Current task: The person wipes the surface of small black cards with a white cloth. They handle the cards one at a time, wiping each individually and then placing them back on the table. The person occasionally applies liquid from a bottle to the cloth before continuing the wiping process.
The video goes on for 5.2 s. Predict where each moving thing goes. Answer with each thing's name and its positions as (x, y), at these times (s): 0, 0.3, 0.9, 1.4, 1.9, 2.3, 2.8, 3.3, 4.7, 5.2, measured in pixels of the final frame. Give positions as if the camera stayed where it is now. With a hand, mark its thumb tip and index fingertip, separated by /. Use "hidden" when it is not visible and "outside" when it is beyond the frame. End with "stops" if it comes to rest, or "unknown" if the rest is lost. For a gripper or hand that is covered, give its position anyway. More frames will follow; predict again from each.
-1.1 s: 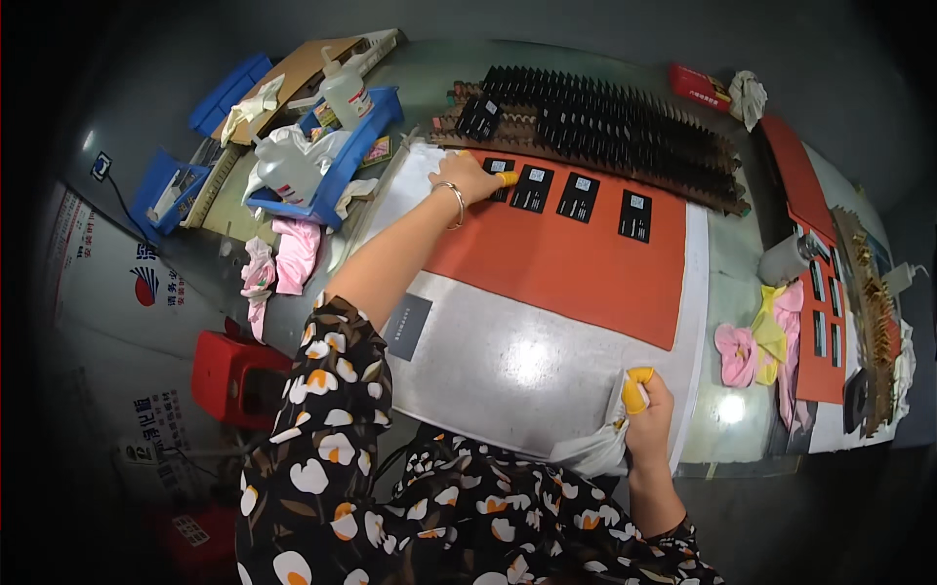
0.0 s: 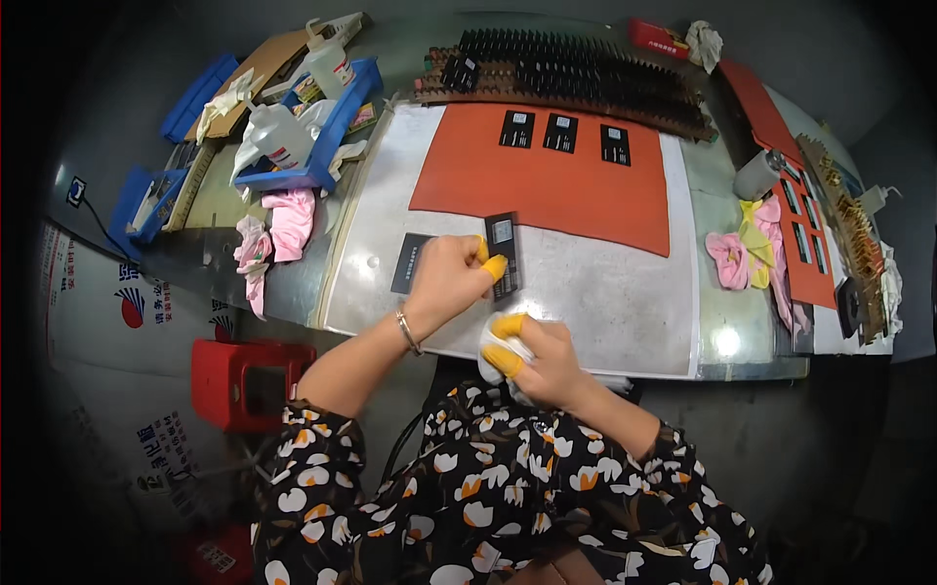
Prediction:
small black card: (502, 253) (470, 277) (474, 271) stops
small black card: (517, 130) (517, 130) (513, 134) (556, 217) (521, 303) (541, 281) stops
small black card: (561, 133) (561, 133) (561, 133) (561, 133) (561, 133) (557, 135) (553, 148) (576, 262) (604, 285) (604, 285)
small black card: (615, 145) (615, 145) (615, 145) (615, 145) (615, 145) (615, 145) (615, 145) (615, 145) (644, 264) (639, 318)
white cloth: (501, 355) (611, 363) (624, 362) (608, 347) (602, 376) (634, 370) (635, 370) (581, 377) (652, 358) (676, 400)
left hand: (499, 264)/(487, 276) (499, 258)/(468, 247) (518, 138)/(494, 140) (528, 199)/(532, 218) (528, 278)/(506, 275) (565, 143)/(536, 138) (542, 132)/(537, 143) (568, 270)/(550, 277) (630, 265)/(626, 282) (662, 296)/(640, 290)
right hand: (487, 350)/(497, 332) (630, 309)/(631, 306) (632, 310)/(633, 310) (604, 279)/(617, 272) (631, 317)/(633, 310) (638, 330)/(643, 327) (639, 316)/(644, 312) (577, 356)/(594, 337) (662, 294)/(672, 289) (724, 343)/(720, 341)

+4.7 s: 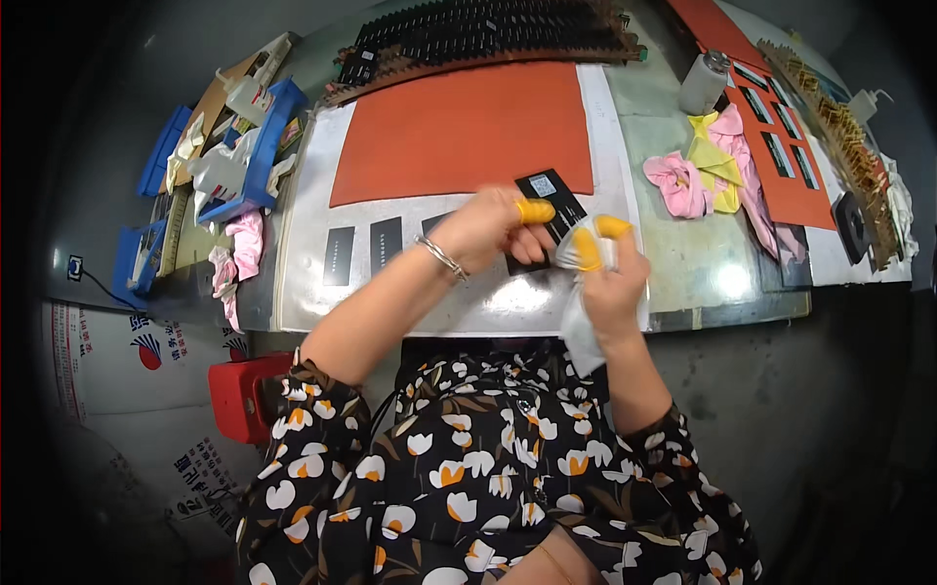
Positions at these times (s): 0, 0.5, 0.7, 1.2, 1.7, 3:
small black card: (552, 205) (570, 267) (581, 256) (579, 247) stops
white cloth: (578, 310) (615, 358) (669, 334) (638, 300) (622, 295) (552, 315)
left hand: (543, 209)/(542, 228) (593, 238)/(569, 235) (605, 228)/(565, 217) (531, 278)/(538, 230) (549, 352)/(562, 299) (494, 352)/(499, 308)
right hand: (578, 235)/(593, 227) (667, 283)/(663, 281) (701, 259)/(690, 256) (600, 238)/(619, 231) (576, 210)/(596, 201) (516, 265)/(534, 256)

